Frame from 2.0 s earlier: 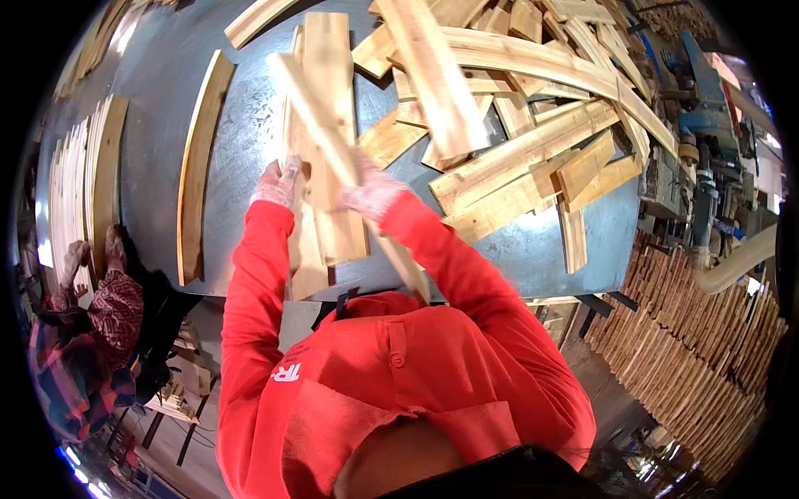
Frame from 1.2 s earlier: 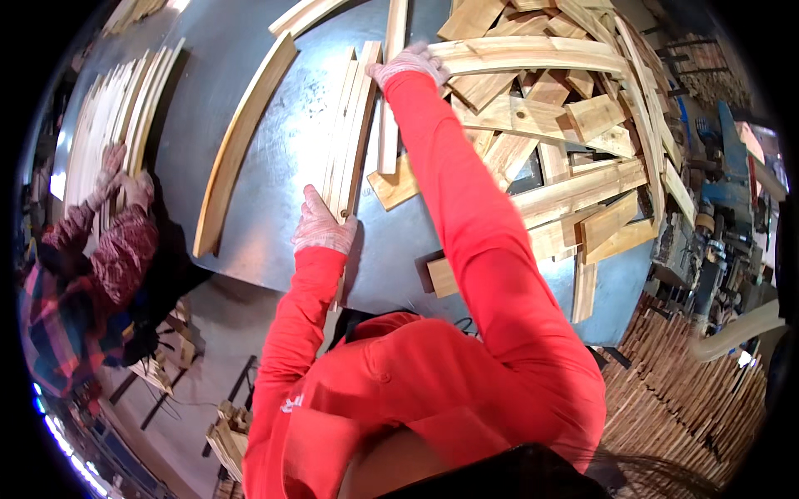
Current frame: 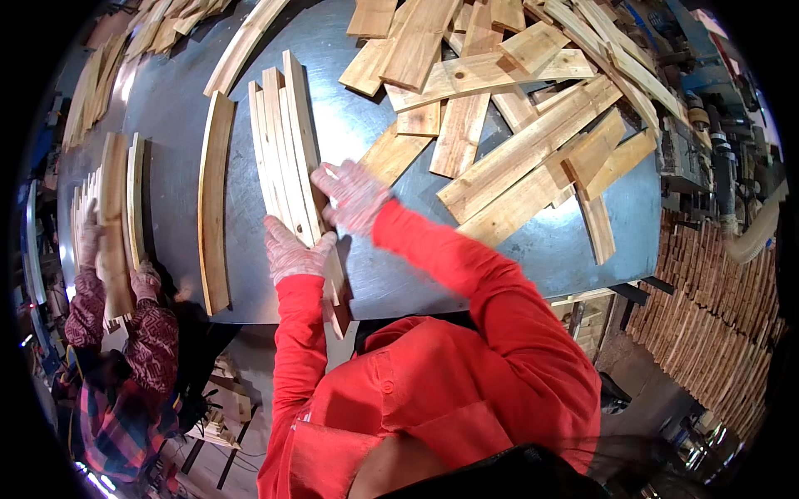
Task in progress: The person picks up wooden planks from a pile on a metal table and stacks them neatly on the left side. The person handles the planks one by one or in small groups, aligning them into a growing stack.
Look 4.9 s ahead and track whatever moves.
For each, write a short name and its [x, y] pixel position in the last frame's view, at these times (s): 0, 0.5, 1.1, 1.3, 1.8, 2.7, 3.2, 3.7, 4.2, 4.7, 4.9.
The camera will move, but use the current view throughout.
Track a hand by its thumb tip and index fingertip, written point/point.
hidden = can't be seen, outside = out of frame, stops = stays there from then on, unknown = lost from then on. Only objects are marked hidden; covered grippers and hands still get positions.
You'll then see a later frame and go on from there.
bundle of pale wooden planks: [280, 168] [283, 188] [270, 208] [271, 220] [254, 245] [254, 245] [254, 245] [254, 245] [258, 230] [243, 217] [268, 187]
knotty wooden plank: [489, 75] [483, 143] [333, 205] [286, 214] hidden hidden hidden hidden hidden hidden hidden
wide knotty wooden plank: [524, 200] [524, 200] [524, 200] [524, 200] [490, 221] [307, 250] [307, 250] [302, 207] hidden hidden hidden
long wooden plank: [531, 146] [531, 146] [531, 146] [531, 146] [531, 146] [337, 185] [340, 201] [389, 189] hidden hidden hidden
long wooden plank: hidden hidden hidden hidden hidden [435, 100] [374, 186] [373, 226] [289, 199] hidden hidden
pale wooden plank: hidden hidden hidden hidden hidden hidden hidden [515, 30] [515, 30] [515, 30] outside
left hand: [325, 239]/[264, 219] [307, 252]/[257, 230] [315, 266]/[253, 242] [305, 276]/[255, 256] [306, 295]/[258, 268] [358, 258]/[339, 257] [353, 254]/[344, 256] [311, 272]/[287, 256] [235, 259]/[216, 257] [254, 303]/[203, 286] [300, 180]/[237, 145]
right hand: [329, 211]/[322, 172] [493, 155]/[461, 103] [310, 142]/[329, 136] [362, 241]/[358, 186] [512, 220]/[493, 202] [414, 134]/[387, 37] [330, 105]/[347, 110] [359, 210]/[374, 180] [275, 253]/[308, 217] [370, 85]/[325, 40] [407, 17]/[401, 7]

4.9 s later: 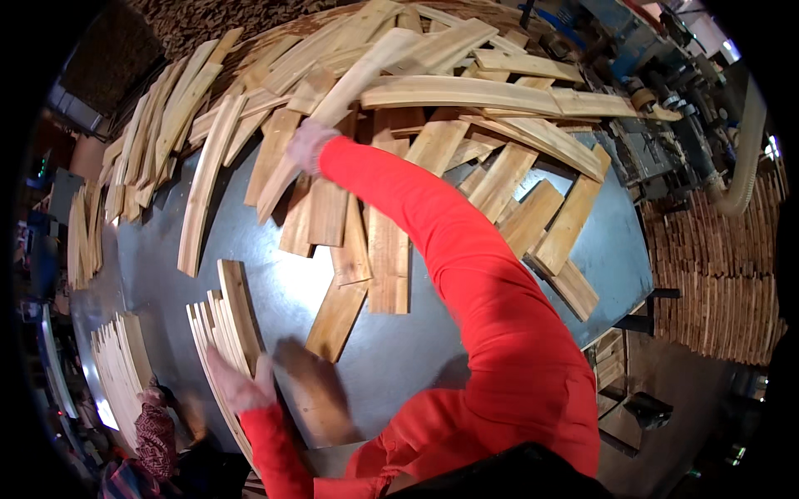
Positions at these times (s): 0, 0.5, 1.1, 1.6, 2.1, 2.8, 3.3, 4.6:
pale wooden plank: [335, 106] [325, 257] [325, 321] [262, 368] hidden hidden hidden hidden
long pale wooden plank: [456, 94] [388, 148] [372, 266] [270, 367] hidden hidden hidden hidden
bunch of pale wooden planks: hidden hidden hidden hidden [502, 200] [504, 244] [328, 330] [236, 388]
bunch of brownish wooden planks: hidden hidden hidden hidden hidden [601, 241] [342, 306] [243, 378]
left hand: [268, 358]/[209, 343] [351, 317]/[335, 300] [339, 329]/[330, 319] [325, 416]/[295, 406] [316, 388]/[280, 375] [466, 318]/[460, 291] [399, 379]/[392, 372] [281, 415]/[279, 407]
right hand: [305, 164]/[297, 154] [471, 91]/[484, 86] [424, 272]/[417, 212] [293, 398]/[302, 386] [497, 192]/[545, 179] [589, 328]/[571, 291] [379, 367]/[372, 314] [198, 342]/[184, 315]

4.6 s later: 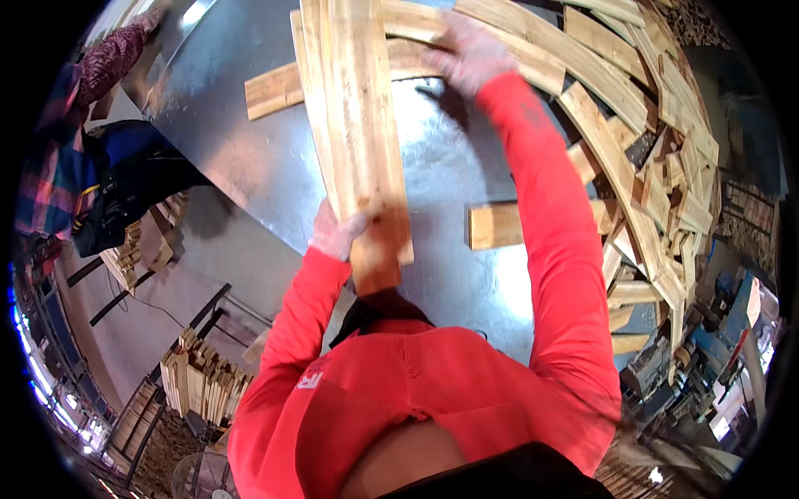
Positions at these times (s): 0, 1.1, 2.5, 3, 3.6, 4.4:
bunch of pale wooden planks: [352, 125] [217, 91] hidden hidden hidden hidden
bundle of long wooden planks: [468, 37] [464, 209] [455, 194] [400, 183] [335, 115] [292, 172]
wide wooden plank: hidden hidden [478, 194] [435, 217] [465, 223] [419, 211]
pair of wooden planks: hidden hidden [552, 201] [552, 201] [560, 177] [503, 219]
left hand: [369, 214]/[359, 195] [216, 132]/[193, 117] [458, 225]/[440, 196] [415, 205]/[385, 161] [314, 165]/[293, 131] [417, 189]/[422, 171]
right hand: [421, 54]/[434, 16] [494, 246]/[454, 233] [472, 225]/[466, 211] [414, 250]/[408, 239] [526, 220]/[578, 194] [478, 238]/[485, 211]

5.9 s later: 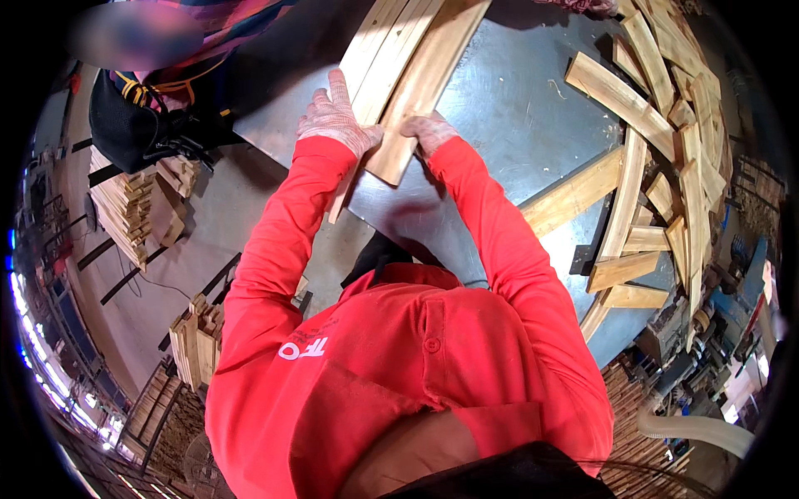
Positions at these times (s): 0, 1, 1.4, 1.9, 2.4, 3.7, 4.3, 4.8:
bundle of long wooden planks: [381, 69] [334, 74] stops
tan wooden plank: [427, 81] [552, 192] [426, 125] [224, 82] [287, 32] [269, 65] stops
wide wooden plank: hidden [624, 129] [572, 165] [362, 100] hidden hidden hidden hidden
pair of pale wooden planks: hidden hidden hidden hidden [629, 126] [529, 201] [464, 174] [486, 191]
yellowish wooden plank: [572, 191] [572, 191] [572, 191] [572, 191] [572, 191] [572, 191] [572, 191] [578, 211]
left hand: [377, 129]/[328, 74] [478, 215]/[468, 193] [404, 190]/[370, 179] [226, 126]/[209, 110] [255, 89]/[246, 82] [531, 203]/[520, 195] [466, 168]/[465, 160] [487, 172]/[489, 162]
right hand: [402, 138]/[394, 126] [632, 170]/[657, 131] [581, 169]/[574, 163] [334, 134]/[366, 113] [604, 161]/[631, 131] [598, 222]/[632, 225] [601, 201]/[632, 196] [538, 192]/[581, 199]

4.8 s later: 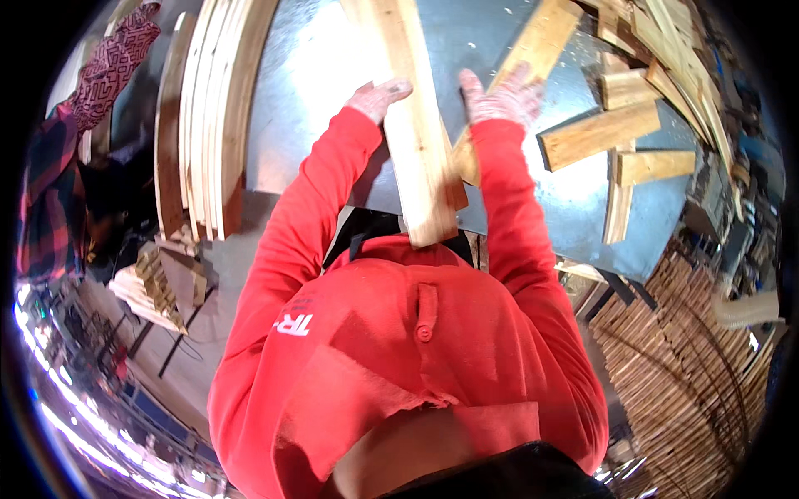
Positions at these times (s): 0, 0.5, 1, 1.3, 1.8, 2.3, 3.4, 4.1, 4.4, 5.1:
bundle of long wooden planks: [222, 106] [222, 106] [246, 84] [233, 106] stops
pair of pale wooden planks: [412, 112] [263, 82] hidden hidden hidden hidden hidden hidden hidden hidden
yellowish wooden plank: [518, 81] [398, 99] [277, 83] hidden hidden hidden hidden hidden hidden hidden
bunch of long wooden planks: hidden hidden outside outside outside [461, 22] [353, 66] [363, 66] [276, 118] [305, 44]
long tan wooden plank: hidden hidden hidden hidden hidden outside [444, 70] [369, 42] hidden hidden
streaked pale wooden plank: hidden hidden hidden hidden hidden [562, 160] [562, 160] [562, 160] [525, 154] [534, 63]
left hand: [398, 93]/[401, 85] [276, 106]/[240, 104] [219, 120]/[195, 115] [373, 123]/[340, 75] [512, 36]/[481, 4] [445, 84]/[445, 68] [368, 106]/[355, 99] [386, 123]/[328, 98] [280, 164]/[255, 144] [416, 134]/[411, 123]
right hand: [458, 83]/[515, 68] [377, 122]/[397, 100] [279, 126]/[292, 91] outside outside outside [446, 116]/[444, 109] [405, 161]/[410, 113] [513, 178]/[516, 124] [647, 80]/[682, 58]

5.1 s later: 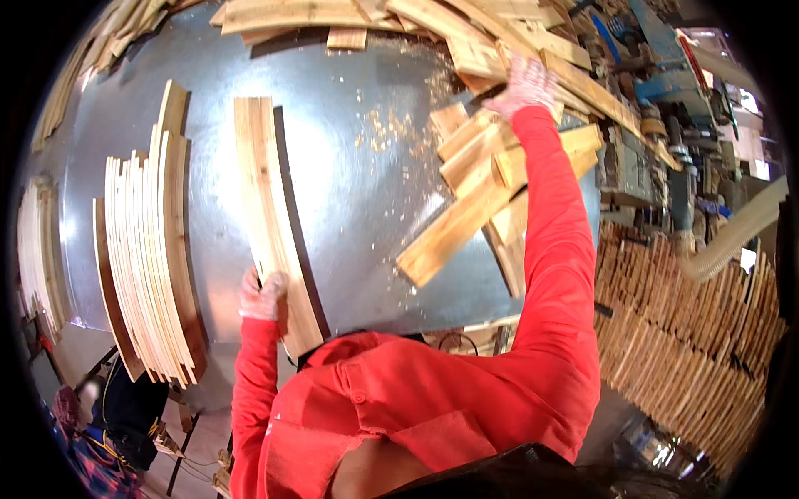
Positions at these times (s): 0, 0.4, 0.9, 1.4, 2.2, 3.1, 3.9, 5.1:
streaked pale wooden plank: [271, 218] [288, 202] [265, 222] [293, 223] [265, 214] [297, 195] [148, 252] [157, 326]
pale wooden plank: hidden hidden [333, 81] [322, 175] [227, 216] [282, 189] [148, 257] hidden
orange-brown wooden plank: hidden hidden hidden hidden [380, 7] [264, 147] [181, 257] [154, 305]
orange-brown wooden plank: hidden hidden hidden hidden hidden [415, 58] [236, 111] [296, 152]
left hand: [273, 275]/[269, 266] [303, 270]/[298, 264] [288, 244]/[282, 233] [328, 228]/[319, 217] [277, 238]/[274, 234] [266, 195]/[286, 192] [199, 293]/[180, 296] [140, 234]/[94, 219]
right hand: [490, 102]/[519, 51] [472, 47]/[472, 21] [361, 107]/[364, 50] [343, 220]/[355, 158] [302, 47]/[352, 6] [362, 234]/[340, 167] [293, 90]/[280, 45] [312, 173]/[324, 148]

